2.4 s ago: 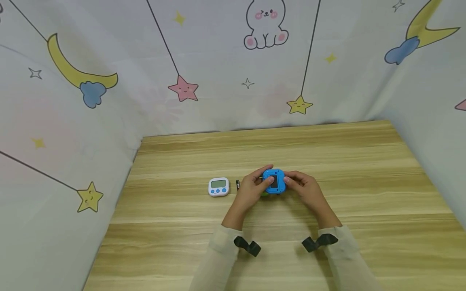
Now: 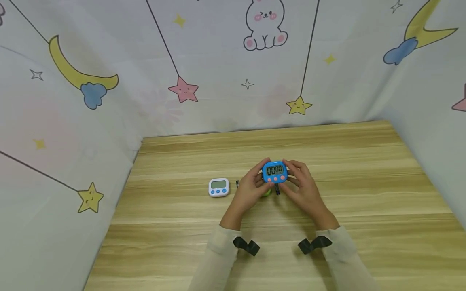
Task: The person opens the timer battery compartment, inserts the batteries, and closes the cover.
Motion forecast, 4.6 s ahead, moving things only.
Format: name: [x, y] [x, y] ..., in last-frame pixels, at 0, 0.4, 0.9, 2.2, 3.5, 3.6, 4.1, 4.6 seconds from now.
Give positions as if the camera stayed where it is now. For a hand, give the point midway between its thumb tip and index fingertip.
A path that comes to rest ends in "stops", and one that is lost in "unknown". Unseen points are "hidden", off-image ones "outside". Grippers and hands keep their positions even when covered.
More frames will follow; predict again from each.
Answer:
blue digital timer: [275, 172] [277, 176] [280, 179] [307, 182] stops
green digital timer: [267, 192] [267, 192] [267, 192] [267, 192] [262, 188] [263, 187] [266, 178] [269, 178]
left hand: [268, 170] [269, 173] [270, 176] [260, 182] [259, 183] [260, 182] [264, 175] [268, 175]
right hand: [277, 172] [276, 175] [279, 179] [305, 179] [303, 174] [302, 173] [290, 173] [275, 177]

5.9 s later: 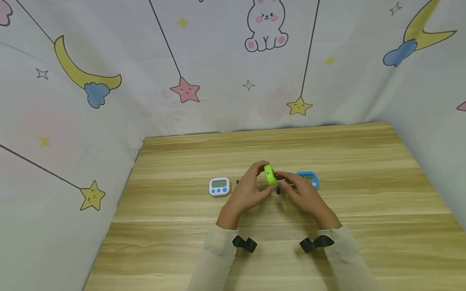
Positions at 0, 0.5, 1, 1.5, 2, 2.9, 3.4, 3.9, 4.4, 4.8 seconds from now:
green digital timer: [270, 175] [270, 173] [276, 171] [281, 177] [277, 174] [283, 179] [282, 179] [282, 179] [279, 178] [276, 177]
green battery cover: hidden hidden [277, 179] [289, 179] [285, 173] [292, 173] stops
right hand: [273, 176] [273, 175] [279, 168] [282, 168] [278, 174] [282, 170] stops

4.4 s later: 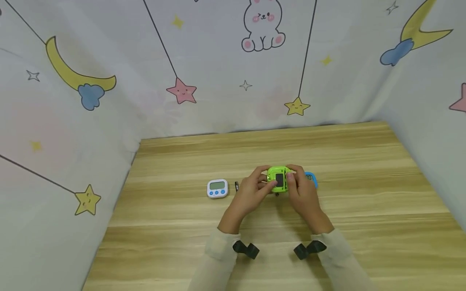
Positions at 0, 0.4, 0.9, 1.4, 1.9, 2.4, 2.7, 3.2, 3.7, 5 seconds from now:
green digital timer: [277, 179] [275, 178] [262, 169] [257, 167] [259, 167] stops
green battery cover: [289, 173] [288, 175] [277, 181] [263, 190] stops
black AAA battery: [277, 194] [277, 194] [277, 194] hidden hidden hidden hidden [276, 187] [276, 189] [272, 170]
left hand: [270, 174] [266, 172] [253, 165] [248, 162] [250, 163] stops
right hand: [281, 171] [284, 172] [275, 174] [259, 182] [255, 181] [259, 182] [263, 179] [270, 184] [269, 188] [267, 173]

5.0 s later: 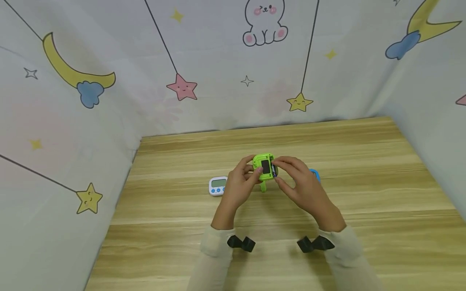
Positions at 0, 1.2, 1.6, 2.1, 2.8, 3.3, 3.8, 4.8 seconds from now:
right hand: [269, 171] [273, 167] [273, 169] [273, 169] [273, 166] [268, 165] [266, 169] [257, 183]

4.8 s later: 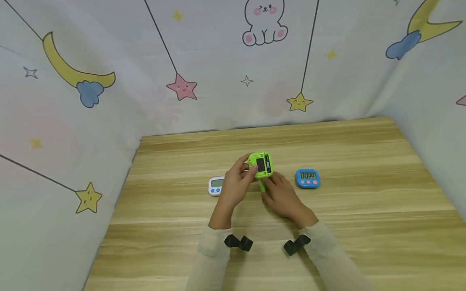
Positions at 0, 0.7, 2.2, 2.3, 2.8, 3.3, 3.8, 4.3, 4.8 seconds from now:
green battery cover: [262, 186] [267, 187] [275, 164] stops
right hand: [257, 183] [260, 187] [272, 163] stops

